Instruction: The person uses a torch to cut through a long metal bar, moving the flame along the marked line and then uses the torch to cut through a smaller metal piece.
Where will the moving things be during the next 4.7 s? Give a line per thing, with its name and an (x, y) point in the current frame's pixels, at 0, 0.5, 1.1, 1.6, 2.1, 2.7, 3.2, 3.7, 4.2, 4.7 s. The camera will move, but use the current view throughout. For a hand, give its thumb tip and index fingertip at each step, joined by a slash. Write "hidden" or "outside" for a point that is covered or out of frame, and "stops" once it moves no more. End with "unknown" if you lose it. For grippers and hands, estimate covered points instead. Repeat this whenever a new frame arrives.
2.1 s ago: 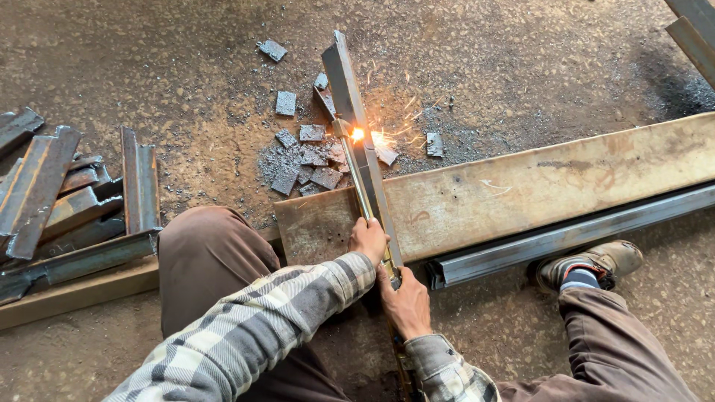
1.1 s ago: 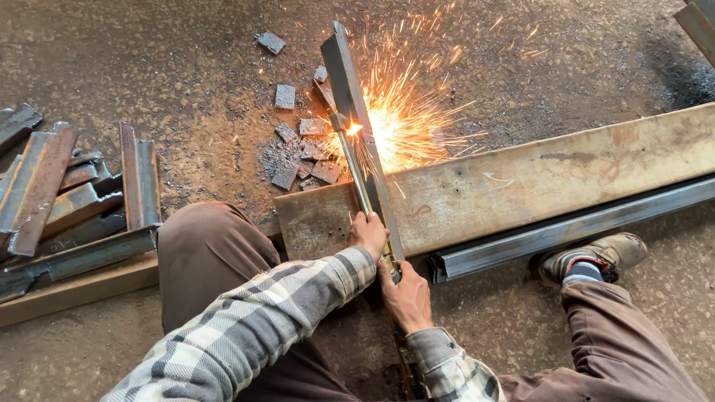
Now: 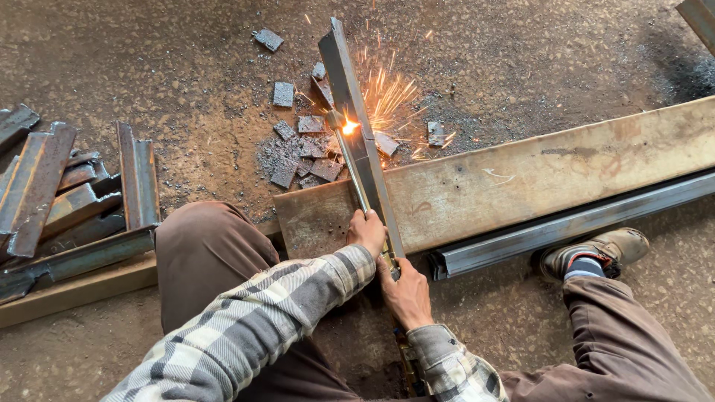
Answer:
gas cutting torch: (374, 229) (374, 229) (374, 228) (373, 229) (373, 229) (372, 217) (396, 208) (404, 197) (399, 190) (401, 212)
left hand: (370, 210)/(373, 221) (368, 209)/(371, 217) (369, 209)/(372, 220) (367, 210)/(370, 221) (367, 210)/(371, 221) (369, 206)/(370, 213) (401, 191)/(400, 200) (408, 179)/(407, 191) (411, 174)/(412, 189) (404, 183)/(409, 201)
right hand: (379, 260)/(395, 259) (379, 259)/(395, 260) (380, 259)/(394, 260) (378, 258)/(393, 261) (378, 259)/(392, 260) (390, 258)/(398, 266) (469, 280)/(466, 284) outside unknown

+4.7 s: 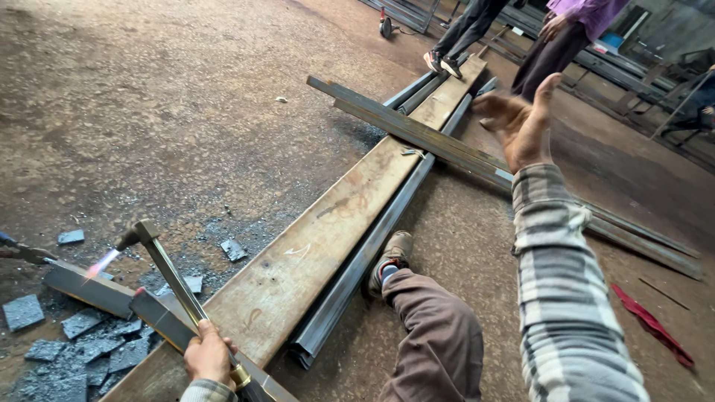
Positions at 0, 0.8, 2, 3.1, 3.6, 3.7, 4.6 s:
left hand: (203, 318)/(218, 331) (199, 325)/(215, 339) (196, 327)/(212, 342) (193, 332)/(211, 347) (203, 328)/(219, 344) (203, 328)/(219, 345) (212, 324)/(220, 340)
right hand: (585, 78)/(526, 90) (588, 111)/(562, 108) (426, 115)/(387, 131) (343, 238)/(341, 235) (315, 359)/(325, 330) (316, 361)/(325, 333) (276, 399)/(279, 372)

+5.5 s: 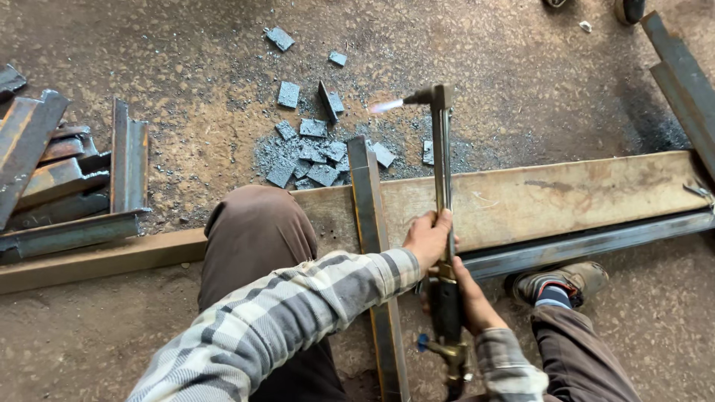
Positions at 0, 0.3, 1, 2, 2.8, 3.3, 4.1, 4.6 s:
gas cutting torch: (445, 240) (433, 260) (416, 253) (416, 252) (416, 252) (398, 249) (415, 252) (416, 251)
left hand: (446, 211)/(447, 226) (436, 235)/(434, 247) (410, 227)/(412, 237) (410, 228)/(408, 235) (410, 228)/(406, 234) (397, 230)/(393, 235) (411, 229)/(406, 235) (412, 229)/(408, 234)
right hand: (458, 257)/(425, 274) (445, 275)/(412, 296) (430, 263)/(397, 284) (430, 260)/(399, 284) (432, 260)/(399, 285) (418, 261)/(388, 282) (432, 261)/(401, 284) (432, 261)/(403, 282)

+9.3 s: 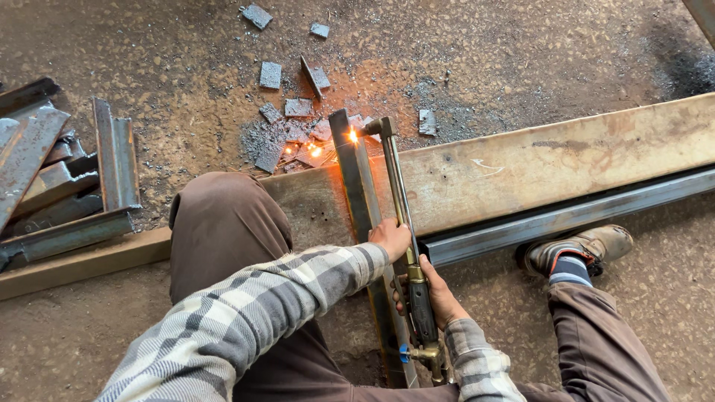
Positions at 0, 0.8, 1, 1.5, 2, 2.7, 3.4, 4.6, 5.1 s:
left hand: (406, 224)/(402, 232) (405, 227)/(402, 234) (407, 228)/(403, 236) (406, 228)/(405, 236) (407, 230)/(406, 239) (407, 232)/(405, 240) (408, 223)/(404, 229) (402, 216)/(399, 217) (403, 216)/(398, 217)
right hand: (426, 255)/(399, 281) (426, 257)/(400, 284) (427, 257)/(401, 284) (428, 258)/(401, 285) (427, 259)/(400, 286) (427, 259)/(400, 286) (425, 249)/(393, 276) (421, 241)/(394, 270) (422, 241)/(394, 270)

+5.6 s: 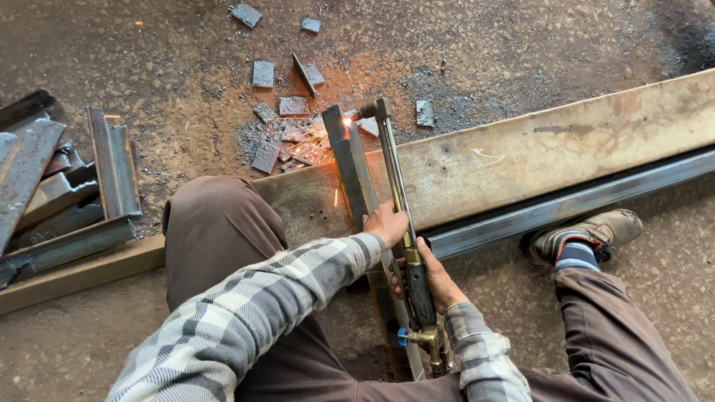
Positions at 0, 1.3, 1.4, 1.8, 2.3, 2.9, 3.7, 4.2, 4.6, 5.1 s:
gas cutting torch: (408, 230) (408, 230) (408, 230) (407, 230) (408, 231) (407, 231) (411, 233) (371, 253) stops
left hand: (402, 214)/(399, 215) (402, 213)/(399, 214) (401, 213)/(399, 212) (401, 212)/(399, 209) (403, 213)/(400, 216) (402, 216)/(400, 219) (404, 218)/(401, 218) (378, 232)/(380, 240) (361, 236)/(370, 245) (362, 237)/(371, 249)
right hand: (422, 237)/(396, 265) (421, 237)/(394, 267) (421, 237)/(395, 268) (422, 237)/(394, 266) (423, 237)/(395, 266) (423, 239)/(397, 267) (427, 242)/(398, 271) (388, 273)/(393, 278) (371, 282)/(389, 281) (373, 282)/(398, 282)

